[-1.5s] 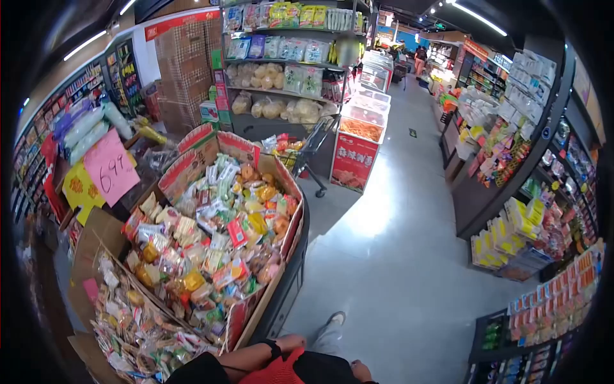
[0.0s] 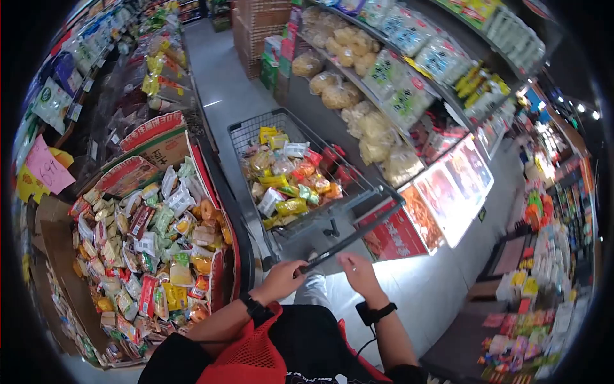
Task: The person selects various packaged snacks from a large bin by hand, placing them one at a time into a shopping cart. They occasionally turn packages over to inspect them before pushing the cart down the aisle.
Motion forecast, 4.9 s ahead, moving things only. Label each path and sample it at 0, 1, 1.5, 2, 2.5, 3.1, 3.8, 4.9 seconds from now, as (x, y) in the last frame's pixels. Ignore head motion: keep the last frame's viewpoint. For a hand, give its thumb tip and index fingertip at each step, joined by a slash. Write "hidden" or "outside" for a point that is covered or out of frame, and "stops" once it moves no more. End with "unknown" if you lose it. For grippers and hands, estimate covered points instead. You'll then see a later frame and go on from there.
wire shopping cart: (297, 187) (283, 149) (286, 147) (268, 181) (274, 175) (280, 155) (282, 162) (276, 157)
golden pastry packet: (331, 192) (316, 172) (311, 170) (249, 216) hidden hidden hidden hidden
pale green snack packet: (309, 195) (309, 195) (309, 195) (309, 195) (309, 195) (295, 192) (234, 196) (183, 256)
left hand: (304, 278)/(307, 266) (304, 246)/(298, 245) (304, 233)/(297, 228) (292, 265)/(289, 255) (298, 263)/(286, 246) (284, 248)/(283, 244) (284, 249)/(281, 246) (299, 246)/(298, 244)
right hand: (343, 260)/(340, 257) (321, 190)/(313, 175) (302, 172)/(303, 172) (248, 195)/(242, 203) (282, 180)/(280, 180) (304, 196)/(295, 188) (243, 173)/(234, 166) (295, 204)/(295, 200)

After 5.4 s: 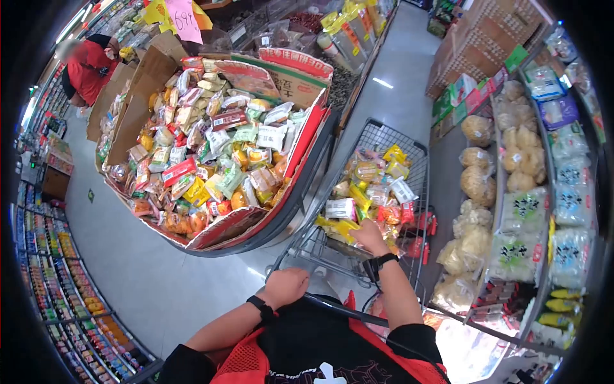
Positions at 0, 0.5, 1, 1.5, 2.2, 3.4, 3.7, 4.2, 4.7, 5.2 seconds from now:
wire shopping cart: (369, 206) (367, 204) (385, 204) (383, 203) (386, 193) (376, 198) (379, 195) (379, 197) (377, 194) (378, 200)
yellow snack packet: (349, 230) (266, 161) stops
round bun in clear wrapper: (391, 250) (391, 250) (391, 250) (390, 252) (372, 223) (209, 155) stops
small red snack packet: (407, 212) (407, 212) (407, 212) (407, 212) (407, 212) (406, 216) (404, 210) (395, 199) (400, 209) (354, 152)
left hand: (307, 280)/(306, 278) (305, 284)/(306, 281) (310, 269)/(310, 267) (309, 268)/(311, 266) (313, 269)/(313, 268) (311, 271)/(307, 272) (311, 273)/(307, 272) (310, 272)/(309, 271) (311, 271)/(310, 270) (310, 274)/(306, 275)
right hand: (349, 232)/(359, 226) (340, 215)/(338, 205) (405, 236)/(405, 236) (390, 251)/(395, 248) (386, 221)/(387, 215) (401, 220)/(411, 216) (402, 216)/(406, 216) (393, 207)/(403, 196) (398, 213)/(406, 207) (394, 162)/(378, 154)

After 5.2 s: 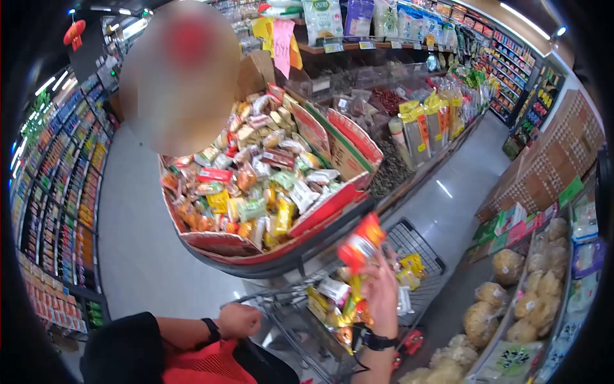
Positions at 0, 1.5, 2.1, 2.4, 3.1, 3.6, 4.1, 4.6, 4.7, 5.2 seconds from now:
wire shopping cart: (360, 298) (363, 292) (377, 299) (379, 299) (377, 292) (375, 297) stops
small red snack packet: (362, 243) (266, 220) stops
red and orange snack bag: hidden (367, 316) (299, 255) (243, 184) (275, 196) stops
brown cake in clear wrapper: (376, 292) (376, 292) (376, 292) (376, 292) (376, 292) (343, 308) (272, 184) stops
left hand: (258, 323)/(255, 322) (261, 323)/(258, 322) (263, 320)/(265, 319) stops
right hand: (382, 269)/(374, 255) (367, 320)/(377, 314) (336, 283)/(333, 265) (328, 290)/(323, 285) (375, 307)/(373, 310) (346, 303)/(340, 306) (317, 300)/(316, 303) (356, 338)/(360, 339) (361, 332)/(367, 335) (369, 319)/(367, 326)

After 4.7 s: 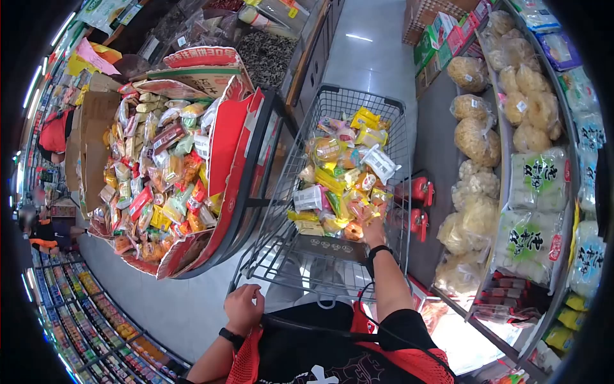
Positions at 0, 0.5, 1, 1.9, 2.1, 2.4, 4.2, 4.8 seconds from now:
wire shopping cart: (336, 193) (317, 195) (288, 222) (295, 185) (258, 206) (234, 245) (197, 270) (177, 242)
yellow and white cake packet: (357, 204) (367, 200) (190, 112) (178, 118) stops
right hand: (363, 223)/(371, 220) (359, 206)/(364, 214) (270, 182)/(260, 174) (347, 213)/(351, 208) (333, 217)/(339, 205) (329, 217)/(332, 212) unknown

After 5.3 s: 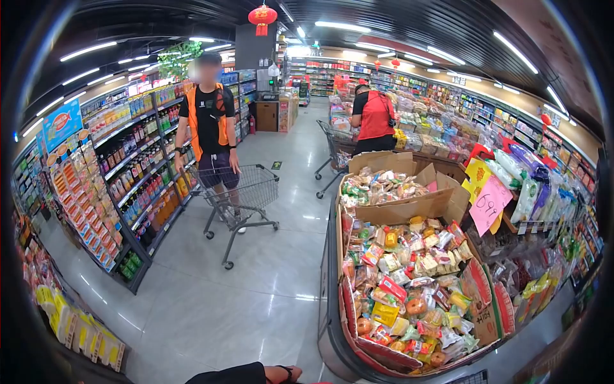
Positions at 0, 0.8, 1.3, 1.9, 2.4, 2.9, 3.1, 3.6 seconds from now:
wire shopping cart: (470, 378) (470, 378) hidden hidden outside outside outside outside
left hand: (293, 377)/(294, 373) (291, 374)/(291, 371) outside outside outside outside outside outside

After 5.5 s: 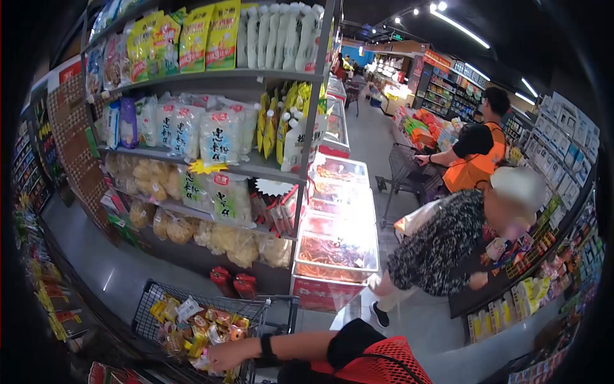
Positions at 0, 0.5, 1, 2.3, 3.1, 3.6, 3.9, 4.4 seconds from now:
wire shopping cart: (201, 326) (201, 326) (201, 326) (213, 344) (201, 334) (204, 339) (204, 339) (212, 341)
round bun in clear wrapper: (235, 340) (235, 340) (235, 340) (234, 336) (197, 378) outside outside hidden

